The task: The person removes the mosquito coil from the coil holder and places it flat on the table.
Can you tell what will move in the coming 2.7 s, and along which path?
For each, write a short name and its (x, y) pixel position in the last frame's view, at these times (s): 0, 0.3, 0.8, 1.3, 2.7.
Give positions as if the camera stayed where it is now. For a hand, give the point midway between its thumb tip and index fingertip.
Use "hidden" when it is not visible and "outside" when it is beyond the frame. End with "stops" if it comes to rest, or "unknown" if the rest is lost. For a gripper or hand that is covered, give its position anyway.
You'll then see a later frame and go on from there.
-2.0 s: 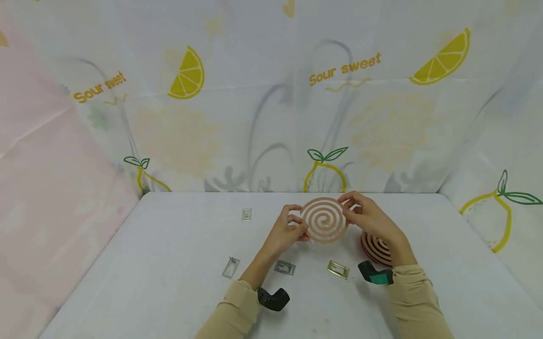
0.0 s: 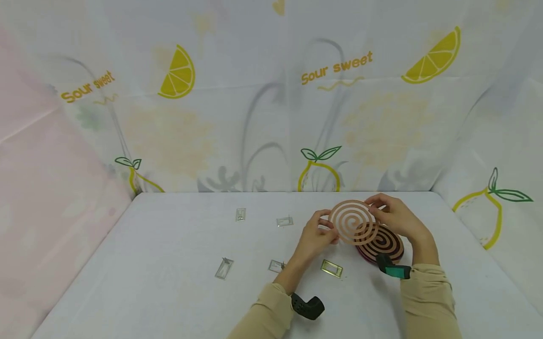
light brown spiral mosquito coil: (354, 222) (360, 224) (369, 229) (376, 237) (378, 238)
left hand: (331, 222) (338, 223) (346, 226) (352, 234) (353, 235)
right hand: (363, 207) (370, 208) (379, 216) (384, 222) (387, 221)

